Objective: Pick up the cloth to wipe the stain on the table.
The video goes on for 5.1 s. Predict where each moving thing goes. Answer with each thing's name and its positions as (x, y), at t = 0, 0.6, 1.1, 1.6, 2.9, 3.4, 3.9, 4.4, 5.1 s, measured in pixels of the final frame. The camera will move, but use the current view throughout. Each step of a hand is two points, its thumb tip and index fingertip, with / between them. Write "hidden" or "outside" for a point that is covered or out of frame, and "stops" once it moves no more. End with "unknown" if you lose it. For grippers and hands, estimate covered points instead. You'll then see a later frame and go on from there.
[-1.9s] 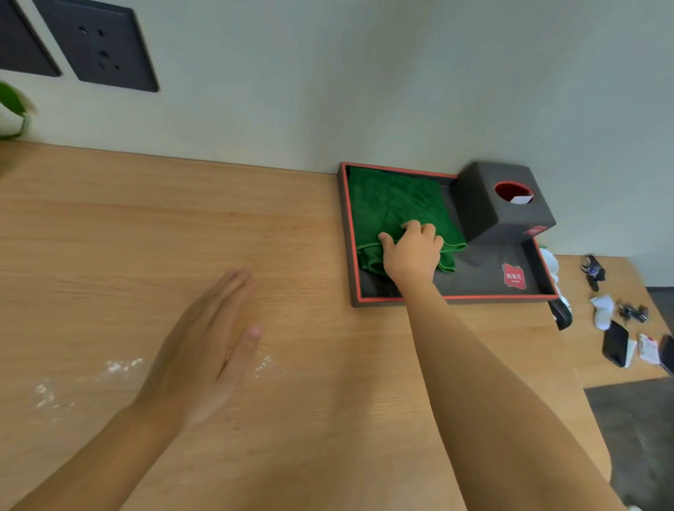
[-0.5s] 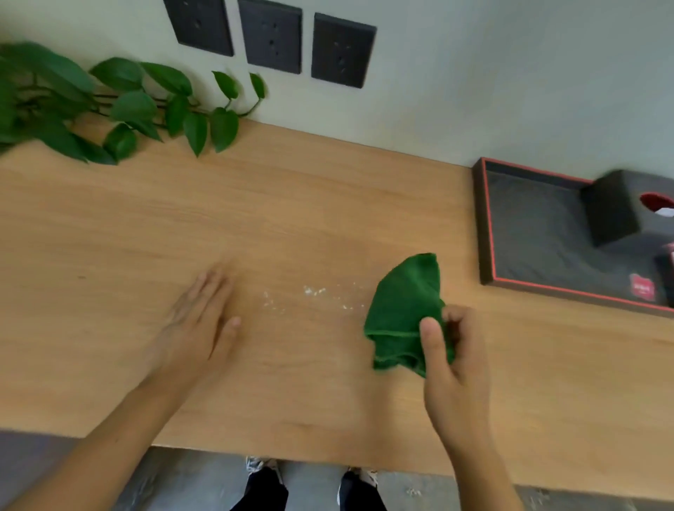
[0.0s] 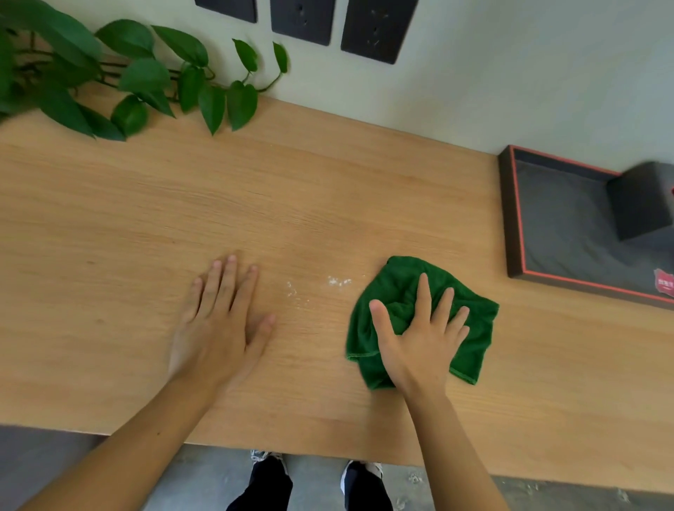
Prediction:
green cloth: (419, 319) (321, 306) (401, 276) (387, 271) (303, 352) (452, 280) (345, 318) (323, 344) (336, 316)
left hand: (269, 310)/(246, 263) (248, 300)/(237, 264) (250, 303)/(236, 265) (253, 301)/(230, 262) (211, 297)/(201, 257) (237, 299)/(224, 261) (247, 298)/(232, 257) (246, 300)/(232, 260) (242, 299)/(230, 259)
right hand: (376, 301)/(426, 274) (254, 310)/(288, 265) (366, 269)/(389, 234) (342, 266)/(363, 228) (257, 395)/(252, 352) (416, 265)/(434, 239) (300, 317)/(305, 283) (278, 365)/(279, 327) (302, 334)/(304, 302)

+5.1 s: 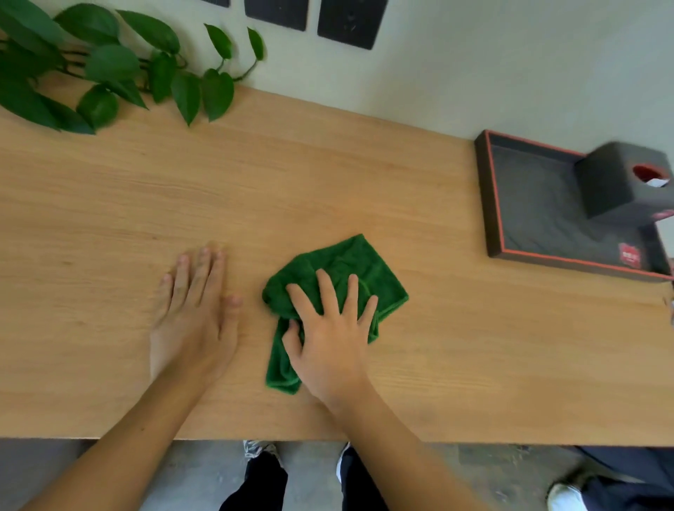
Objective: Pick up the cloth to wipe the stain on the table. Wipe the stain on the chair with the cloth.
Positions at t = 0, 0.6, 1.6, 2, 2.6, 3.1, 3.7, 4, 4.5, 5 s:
green cloth: (326, 302) (393, 285) (276, 317) (256, 409) hidden hidden outside outside outside outside
left hand: (230, 290)/(215, 252) (237, 291)/(219, 252) (270, 273)/(283, 250) (151, 473)/(229, 421) unknown
right hand: (293, 323)/(293, 291) (357, 280)/(371, 253) (278, 313)/(282, 263) (292, 378)/(295, 370) unknown

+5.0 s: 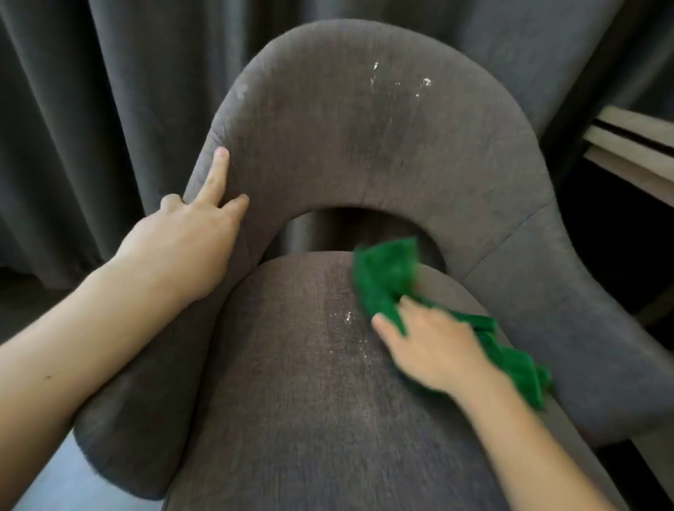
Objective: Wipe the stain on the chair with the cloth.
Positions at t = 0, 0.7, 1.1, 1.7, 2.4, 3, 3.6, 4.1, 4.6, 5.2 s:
green cloth: (437, 321) (413, 336) (398, 322) (402, 315) (409, 307) (409, 306) (428, 311) (373, 283) (463, 184) (381, 116)
left hand: (211, 232)/(247, 181) (279, 265)/(278, 245) (276, 275)/(278, 247) (277, 270)/(283, 246) (254, 278)/(253, 248) (266, 271)/(266, 194) (252, 252)/(246, 168) (322, 85)/(304, 36) (307, 68)/(284, 37) (306, 64)/(282, 38)
right hand: (375, 315)/(387, 299) (346, 319)/(367, 292) (344, 307)/(357, 285) (351, 297)/(363, 277) (358, 294)/(368, 276) (360, 281)/(372, 266) (380, 281)/(388, 264) (378, 331)/(369, 337) (496, 170)/(494, 155) (353, 75)/(374, 56)

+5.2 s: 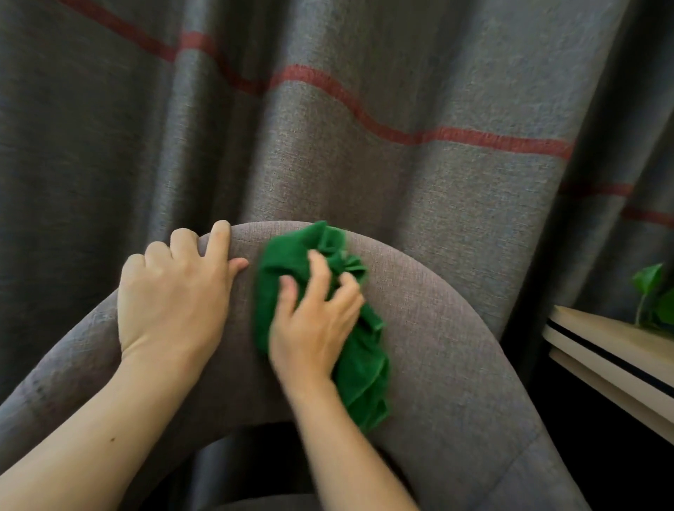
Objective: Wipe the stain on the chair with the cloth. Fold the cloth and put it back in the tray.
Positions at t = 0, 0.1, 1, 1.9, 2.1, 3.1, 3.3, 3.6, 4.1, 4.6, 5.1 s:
green cloth: (321, 316) (292, 314) (354, 339) (377, 348) (290, 356) outside outside outside outside hidden hidden
left hand: (230, 262)/(205, 235) (224, 263)/(205, 232) (232, 260)/(206, 229) (232, 257)/(208, 223) (234, 256)/(208, 224) (235, 256)/(212, 218) (235, 256)/(212, 219) (238, 257)/(216, 217) (306, 275)/(282, 284) unknown
right hand: (288, 272)/(313, 253) (251, 282)/(279, 258) (325, 326)/(336, 299) (343, 320)/(365, 302) (258, 359)/(274, 329) outside outside/(276, 490) outside (435, 426)/(428, 407) unknown

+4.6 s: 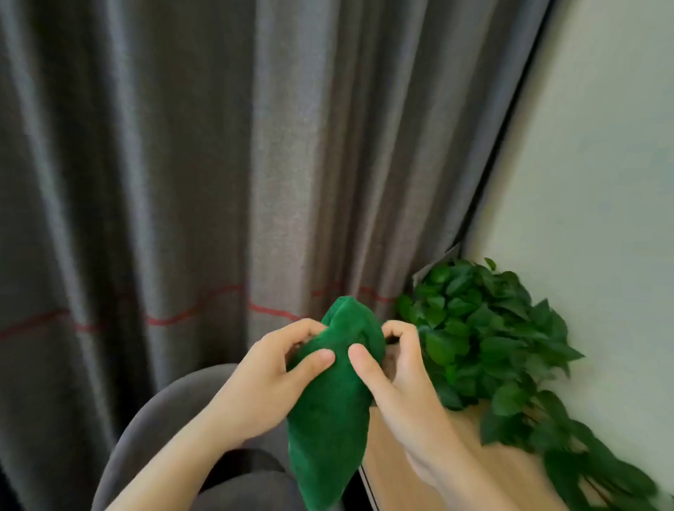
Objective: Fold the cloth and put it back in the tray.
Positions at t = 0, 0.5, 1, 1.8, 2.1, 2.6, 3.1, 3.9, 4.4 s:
green cloth: (333, 398) outside outside hidden hidden hidden hidden hidden hidden
left hand: (330, 353)/(338, 348) outside outside unknown
right hand: (352, 352)/(371, 336) outside/(663, 275) unknown

